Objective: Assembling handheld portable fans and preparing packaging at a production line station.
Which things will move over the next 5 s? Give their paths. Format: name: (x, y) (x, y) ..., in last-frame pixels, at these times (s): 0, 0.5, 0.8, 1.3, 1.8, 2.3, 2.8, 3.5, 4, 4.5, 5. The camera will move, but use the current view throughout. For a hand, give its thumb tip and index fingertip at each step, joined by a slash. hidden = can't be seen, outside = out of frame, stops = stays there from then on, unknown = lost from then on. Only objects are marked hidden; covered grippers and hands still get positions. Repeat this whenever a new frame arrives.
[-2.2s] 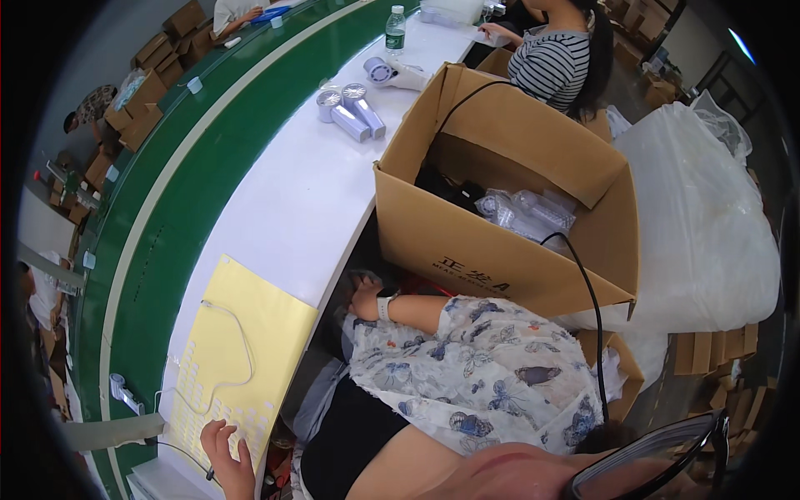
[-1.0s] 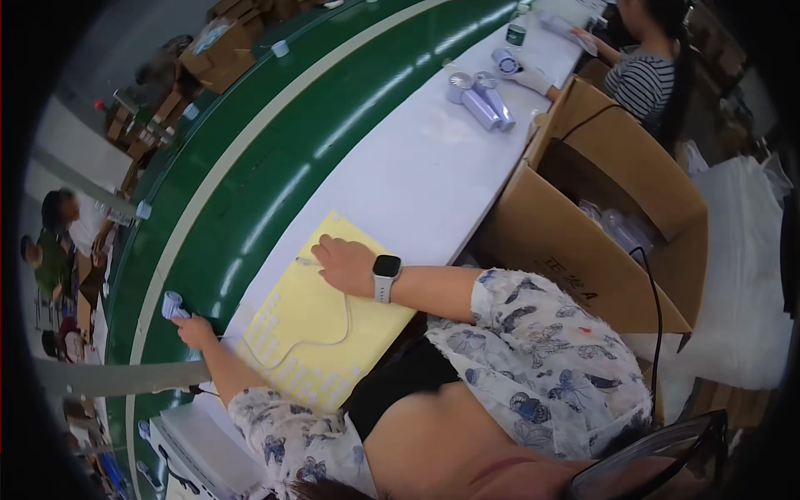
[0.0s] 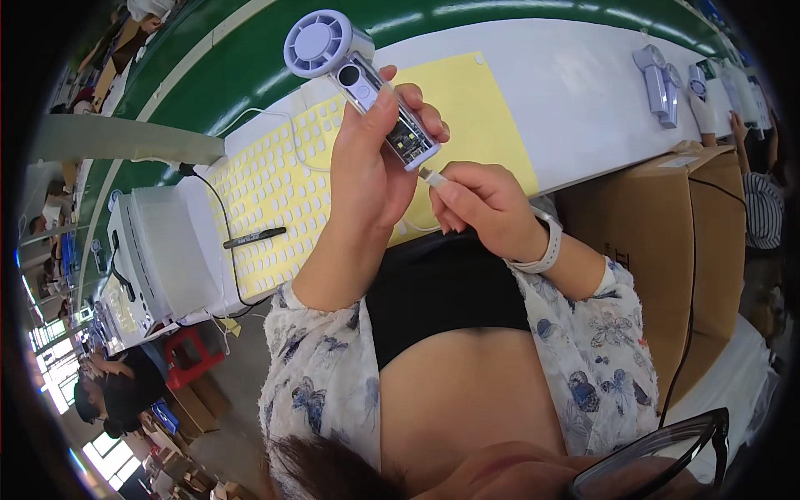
lavender handheld fan: (358, 85) (371, 90) (376, 86) (381, 88) (374, 93) (477, 135) (471, 129) (476, 132) (482, 140) (505, 136) (559, 147)
white USB charging cable: (319, 169) (336, 179) (338, 181) (340, 182) (340, 172) (367, 162) stops
left hand: (380, 90)/(391, 69) (436, 119)/(396, 84) (438, 119)/(401, 88) (438, 123)/(406, 81) (395, 106)/(396, 84) (482, 182)/(476, 130) (475, 176)/(479, 133) (479, 175)/(479, 133) (490, 190)/(477, 120) (491, 206)/(481, 146) (486, 194)/(487, 139)
right hand: (444, 184)/(443, 212) (452, 184)/(449, 213) (447, 176)/(436, 193) (442, 187)/(435, 193) (470, 178)/(456, 169) (469, 158)/(457, 117) (467, 153)/(456, 120) (467, 154)/(458, 120) (479, 169)/(460, 115) (550, 160)/(548, 72) (628, 133)/(571, 74)

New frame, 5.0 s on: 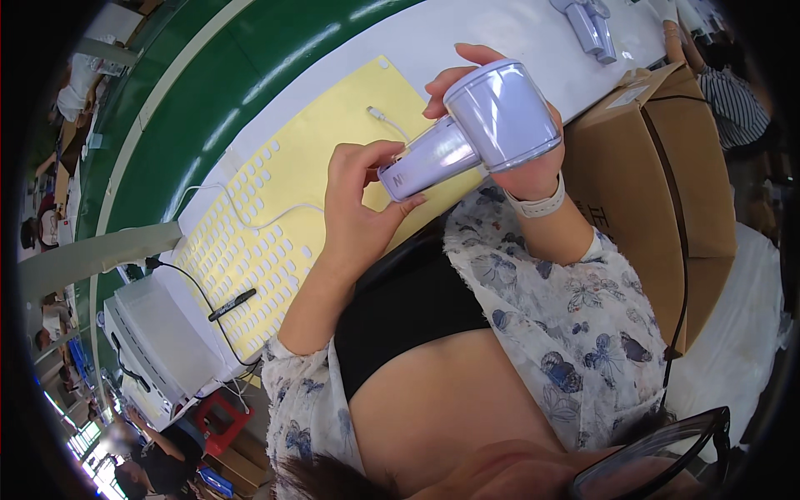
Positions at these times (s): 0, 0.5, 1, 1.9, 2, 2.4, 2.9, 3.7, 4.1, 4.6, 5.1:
lavender handheld fan: (465, 135) (471, 132) (468, 126) (453, 134) (452, 136) (443, 136) (694, 225) (523, 22) stops
white USB charging cable: (300, 206) (300, 206) (300, 206) (300, 206) (300, 206) (300, 206) (300, 206) (300, 206) (300, 206) (300, 206) (328, 197)
left hand: (423, 200)/(403, 146) (425, 202)/(398, 151) (446, 232)/(409, 146) (433, 248)/(418, 138) (437, 251)/(417, 136) (444, 253)/(404, 135) (453, 207)/(433, 134) (451, 276)/(455, 216) (306, 279)/(288, 227) outside (259, 144)/(251, 106)
right hand: (546, 86)/(466, 45) (537, 90)/(462, 56) (562, 76)/(484, 30) (483, 110)/(490, 51) (484, 110)/(489, 54) (475, 107)/(462, 69) (695, 227)/(688, 139) (534, 35)/(523, 0) (418, 114)/(409, 88) (398, 117)/(396, 106) (390, 120)/(388, 110)

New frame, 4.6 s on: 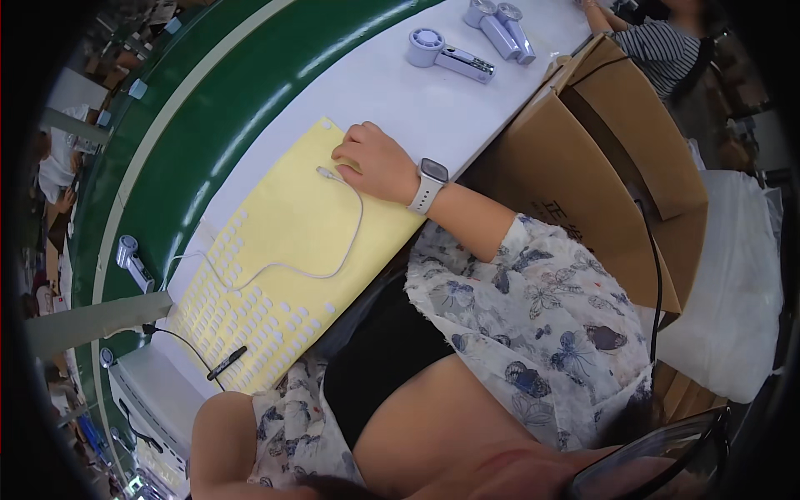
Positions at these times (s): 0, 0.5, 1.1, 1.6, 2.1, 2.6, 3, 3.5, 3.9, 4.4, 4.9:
lavender handheld fan: (132, 261) (132, 261) (131, 244) (143, 262) (181, 247) (197, 241) (192, 241) (157, 257) (288, 218) (273, 216) outside
white USB charging cable: (294, 269) (288, 263) (281, 258) (278, 275) (292, 314) (298, 320) (298, 315) (293, 316) (252, 279) (252, 279) (295, 262)
left hand: outside (226, 218)/(214, 184) (145, 245)/(131, 252) (195, 229)/(179, 191) (248, 226)/(237, 171) (283, 224)/(232, 172) (273, 224)/(234, 165) (222, 213)/(203, 174) (339, 241)/(310, 181) (327, 246)/(307, 181) outside
right hand: (344, 172)/(341, 162) (337, 177)/(333, 168) (328, 163)/(332, 167) (331, 177)/(343, 186) (321, 265)/(337, 269) (321, 246)/(323, 261) (325, 250)/(320, 253) (335, 265)/(336, 267) (337, 219)/(308, 164) (337, 181)/(332, 161) (350, 171)/(346, 158)

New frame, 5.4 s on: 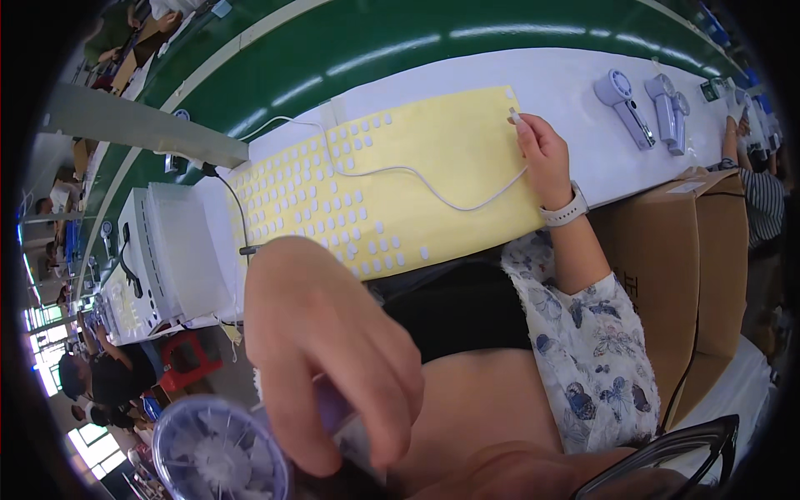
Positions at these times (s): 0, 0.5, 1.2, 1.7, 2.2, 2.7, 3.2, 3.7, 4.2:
lavender handheld fan: (281, 431) (402, 68) (428, 77) (384, 65) (511, 151) (507, 147) (509, 149) (512, 155) (524, 152)
white USB charging cable: (422, 179) (423, 222) (424, 229) (412, 241) (385, 180) stops
left hand: (325, 441)/(328, 463) (422, 87)/(425, 58) (467, 121)/(451, 67) (422, 81)/(405, 45) (518, 196)/(516, 140) (517, 194)/(517, 144) (517, 195)/(520, 144) (518, 200)/(520, 146) (527, 211)/(520, 139)
right hand: (519, 126)/(516, 130) (480, 176)/(480, 198) (488, 186)/(484, 214) (484, 190)/(472, 198) (505, 175)/(498, 120) (506, 172)/(494, 125) (507, 171)/(494, 125) (511, 172)/(506, 119) (552, 163)/(561, 100)

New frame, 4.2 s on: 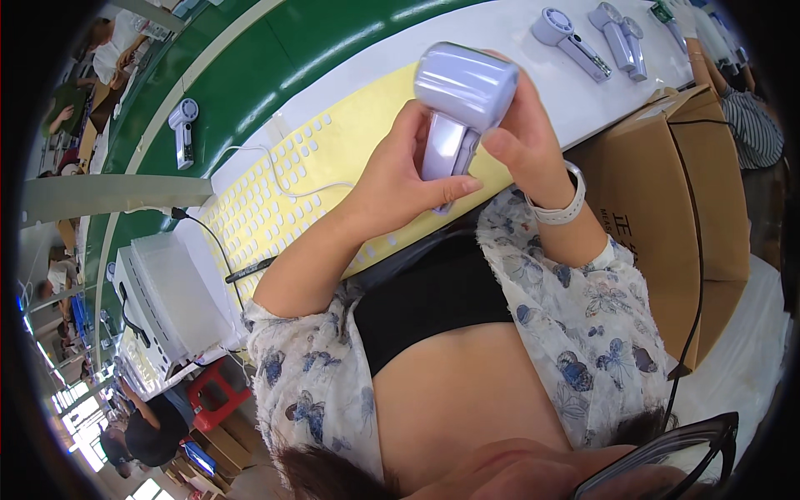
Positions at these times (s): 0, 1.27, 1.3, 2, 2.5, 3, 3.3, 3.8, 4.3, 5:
lavender handheld fan: (455, 122) (589, 107) (585, 109) (527, 112) (542, 122) (638, 192) (632, 175) (535, 48) (563, 47) (563, 47)
lavender handheld fan: (182, 131) (182, 131) (182, 131) (182, 131) (182, 131) (182, 131) (182, 131) (182, 131) (182, 131) (189, 92)
white USB charging cable: (334, 185) (334, 185) (334, 185) (334, 185) (334, 185) (334, 185) (334, 185) (334, 185) (334, 185) (367, 183)
left hand: (474, 183)/(453, 110) (467, 205)/(434, 100) (469, 214)/(435, 100) (475, 234)/(464, 117) (489, 247)/(482, 116) (475, 185)/(489, 111) (470, 211)/(493, 164) (475, 224)/(496, 176) (331, 52)/(316, 23) (278, 71)/(279, 46)
right hand: (482, 126)/(482, 56) (592, 66)/(546, 15) (593, 63)/(545, 14) (598, 85)/(539, 22) (619, 96)/(539, 9) (700, 200)/(662, 69) (692, 209)/(644, 92) (541, 55)/(531, 18) (439, 119)/(432, 100) (446, 103)/(439, 103)

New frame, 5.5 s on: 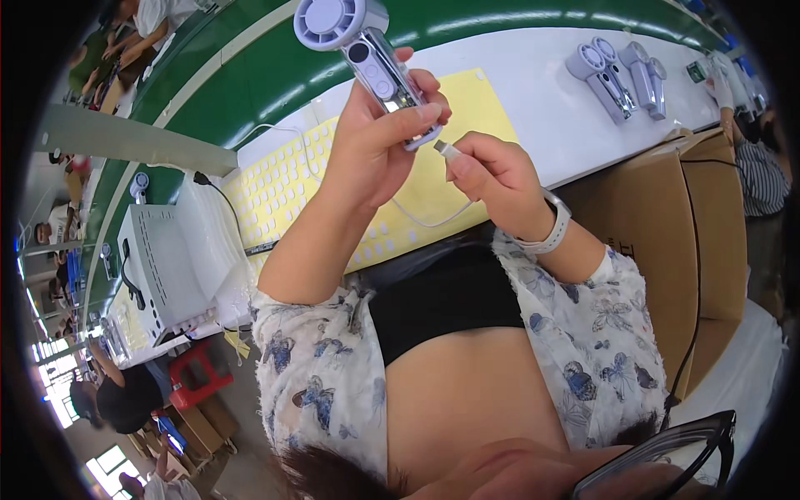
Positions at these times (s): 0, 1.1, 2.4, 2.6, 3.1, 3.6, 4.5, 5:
lavender handheld fan: (365, 60) (406, 75) (495, 119) (498, 119) (498, 124) (494, 121) (518, 123) (552, 136)
white USB charging cable: (409, 216) (410, 225) (383, 171) stops
left hand: (433, 115)/(410, 57) (469, 132)/(436, 71) (493, 168)/(495, 137) (492, 163)/(498, 135) (494, 165)/(491, 148) (488, 163)/(491, 145) (499, 185)/(487, 132) (491, 195)/(498, 136)
right hand: (456, 159)/(454, 177) (455, 165)/(450, 170) (493, 148)/(469, 113) (492, 143)/(471, 111) (492, 146)/(476, 108) (491, 141)/(471, 109) (561, 136)/(547, 69) (625, 122)/(546, 70)

